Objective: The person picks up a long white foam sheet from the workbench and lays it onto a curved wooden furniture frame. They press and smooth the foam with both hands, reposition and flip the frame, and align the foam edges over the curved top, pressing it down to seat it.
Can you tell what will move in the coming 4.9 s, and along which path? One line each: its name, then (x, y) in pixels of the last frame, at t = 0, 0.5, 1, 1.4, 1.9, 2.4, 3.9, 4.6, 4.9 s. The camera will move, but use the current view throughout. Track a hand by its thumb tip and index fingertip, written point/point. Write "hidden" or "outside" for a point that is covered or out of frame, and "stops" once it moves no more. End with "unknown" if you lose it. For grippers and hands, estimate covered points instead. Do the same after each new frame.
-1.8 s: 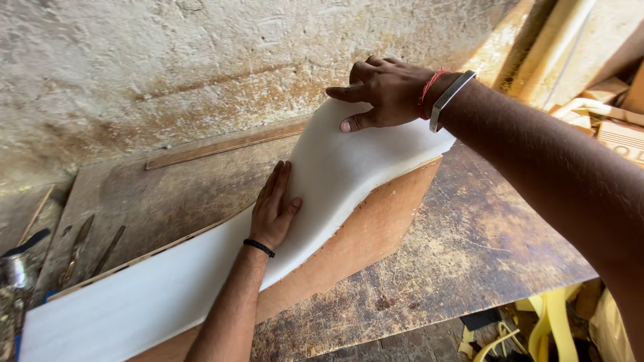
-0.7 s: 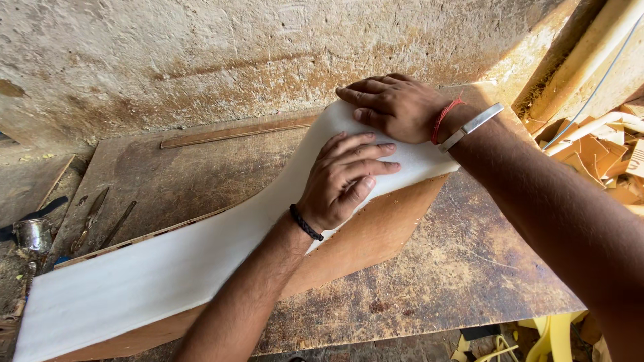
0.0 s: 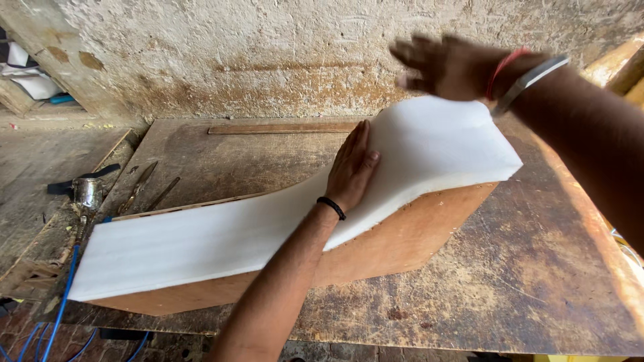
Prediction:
long white foam sheet: (294, 216) (288, 211) (288, 219) (299, 216) (303, 220) (302, 217) (319, 209) (342, 206) (301, 208)
left hand: (373, 154)/(362, 122) (374, 160)/(361, 130) (370, 149)/(351, 118) (401, 156)/(375, 118) (398, 157)/(372, 123) (390, 162)/(366, 127) (415, 112)/(385, 81) (331, 97)/(310, 84) (357, 121)/(330, 110)
right hand: (405, 95)/(390, 61) (380, 102)/(377, 60) (422, 127)/(420, 91) (416, 123)/(415, 91) (410, 122)/(410, 90) (421, 124)/(429, 69) (475, 62)/(416, 38) (394, 129)/(366, 108) (392, 130)/(366, 106)

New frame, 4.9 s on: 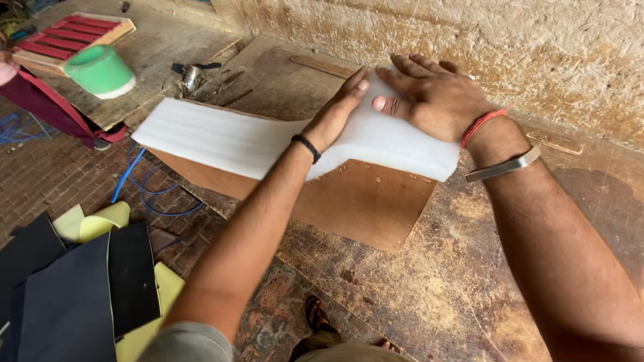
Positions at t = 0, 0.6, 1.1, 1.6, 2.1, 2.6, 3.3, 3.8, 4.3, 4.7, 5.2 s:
long white foam sheet: (275, 146) (255, 145) (261, 147) (292, 157) (274, 153) (280, 156) (258, 149) (240, 136) (247, 142) (258, 147) (250, 147)
curved wooden furniture frame: (317, 201) (317, 201) (317, 201) (317, 201) (317, 201) (317, 201) (316, 212) (313, 202) (327, 199) stops
left hand: (366, 83)/(362, 66) (327, 84)/(327, 70) (341, 104)/(340, 87) (314, 69)/(314, 47) (356, 122)/(366, 91) (359, 138)/(370, 104) (478, 90)/(481, 57) (460, 84)/(454, 43) (449, 66)/(423, 37) (450, 63)/(425, 49) (443, 57)/(422, 59)
right hand: (378, 102)/(381, 69) (390, 89)/(394, 55) (389, 84)/(403, 41) (397, 93)/(414, 39) (413, 111)/(430, 55) (394, 113)/(433, 64) (587, 58)/(553, 43) (549, 132)/(515, 119) (513, 201)/(482, 210) (515, 216)/(476, 217) (471, 216)/(454, 236)

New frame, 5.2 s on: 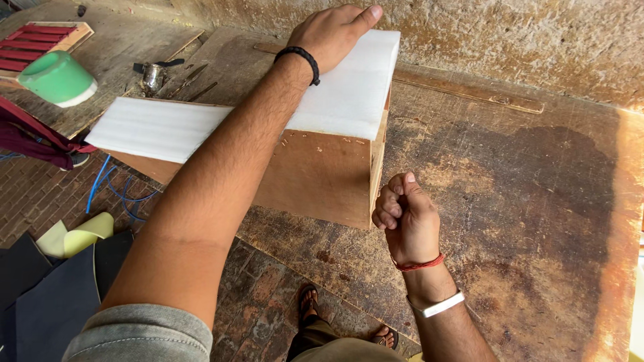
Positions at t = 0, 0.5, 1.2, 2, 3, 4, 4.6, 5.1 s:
long white foam sheet: (193, 129) (197, 132) (201, 135) (202, 133) (222, 130) (217, 124) (210, 117) (214, 122)
curved wooden furniture frame: (282, 176) (281, 183) (282, 183) (285, 183) (288, 184) (282, 179) (258, 170) (241, 172)
left hand: (373, 14)/(360, 22) (369, 19)/(354, 35) (367, 32)/(346, 43) (364, 31)/(340, 39) (381, 20)/(374, 11) (362, 31)/(369, 32) (324, 24)/(334, 18) (271, 56)/(265, 52)
right hand: (415, 173)/(401, 195) (415, 178)/(385, 203) (408, 186)/(385, 208) (390, 192)/(379, 227) (386, 125)/(381, 150) outside/(386, 35) outside/(364, 12) outside

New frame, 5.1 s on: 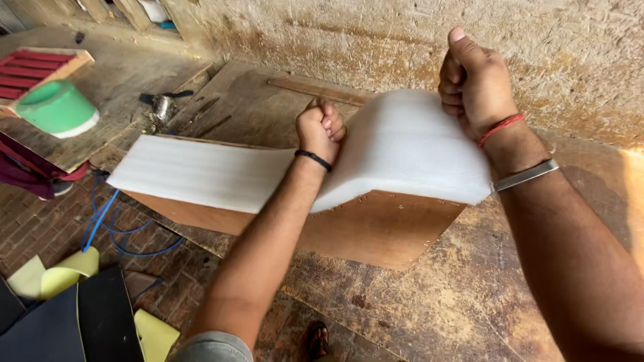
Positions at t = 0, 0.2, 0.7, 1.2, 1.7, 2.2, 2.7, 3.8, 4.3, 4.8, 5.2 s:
long white foam sheet: (274, 176) (298, 178) (308, 182) (296, 179) (310, 178) (286, 180) (292, 183) (313, 179) (302, 176) (296, 180) (303, 179)
curved wooden furniture frame: (317, 233) (301, 233) (314, 233) (307, 233) (311, 233) (299, 235) (303, 237) (328, 237) (328, 235) (335, 238) (335, 238)
left hand: (322, 108)/(320, 105) (285, 79)/(282, 78) (310, 76)/(311, 76) (276, 110)/(271, 114) (276, 121)/(268, 123) (247, 137)/(241, 138) (261, 144)/(257, 142) (306, 113)/(308, 115) (302, 146)/(302, 145) (220, 139)/(218, 139) (238, 161)/(240, 164)
right hand: (453, 31)/(466, 74) (449, 36)/(466, 76) (465, 32)/(473, 74) (462, 42)/(469, 82) (465, 45)/(473, 79) (481, 66)/(487, 93) (500, 67)/(500, 92) (477, 49)/(486, 77) (341, 93)/(361, 75) (252, 166)/(282, 145) (251, 155)/(276, 138)

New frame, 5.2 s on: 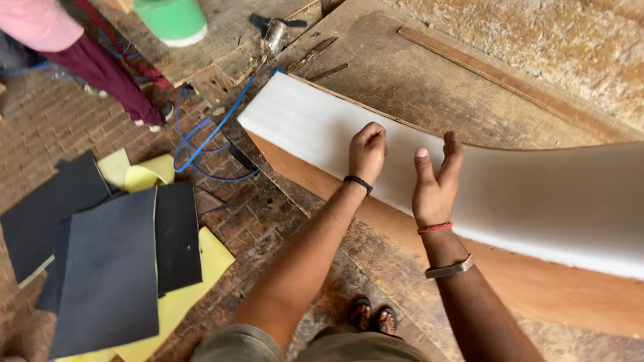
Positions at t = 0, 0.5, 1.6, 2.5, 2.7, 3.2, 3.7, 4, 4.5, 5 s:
long white foam sheet: (473, 193) (468, 194) (450, 216) (427, 207) (441, 211) (495, 233) (587, 279) (604, 272) (549, 255) outside
curved wooden furniture frame: (483, 269) (483, 269) (483, 269) (429, 266) (439, 268) (487, 306) (492, 300) (501, 294) (483, 292) (616, 343)
left hand: (379, 138)/(383, 144) (384, 153)/(388, 152) (418, 235)/(446, 196) (519, 237)/(530, 193) (555, 234)/(546, 185) outside outside outside outside outside
right hand: (426, 148)/(457, 131) (409, 149)/(457, 122) (422, 269)/(436, 260) outside outside outside outside outside outside outside

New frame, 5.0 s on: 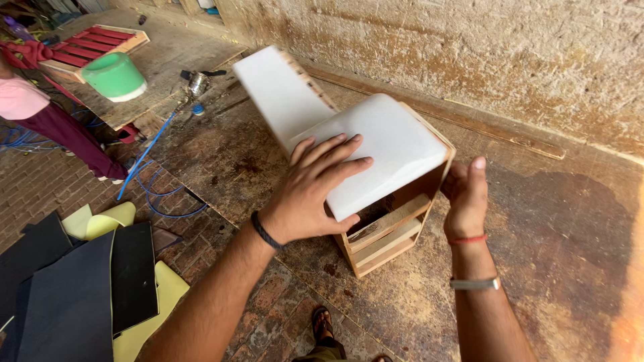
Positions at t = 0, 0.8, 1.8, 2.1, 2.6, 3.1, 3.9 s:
long white foam sheet: (307, 126) (333, 116) (271, 107) (264, 108) (264, 112) (277, 122) (269, 135)
curved wooden furniture frame: (367, 221) (370, 176) (291, 158) (279, 165) (275, 173) (282, 176) (277, 191)
left hand: (356, 220)/(364, 159) (353, 226)/(321, 142) (249, 110)/(251, 125) (256, 118)/(258, 130) (252, 122)/(254, 133) (251, 118)/(255, 113) (273, 170)/(256, 126)
right hand: (485, 162)/(435, 158) (396, 246)/(394, 208) (260, 223)/(251, 211) (293, 122)/(287, 116) (284, 118)/(283, 119) (391, 345)/(393, 329) outside

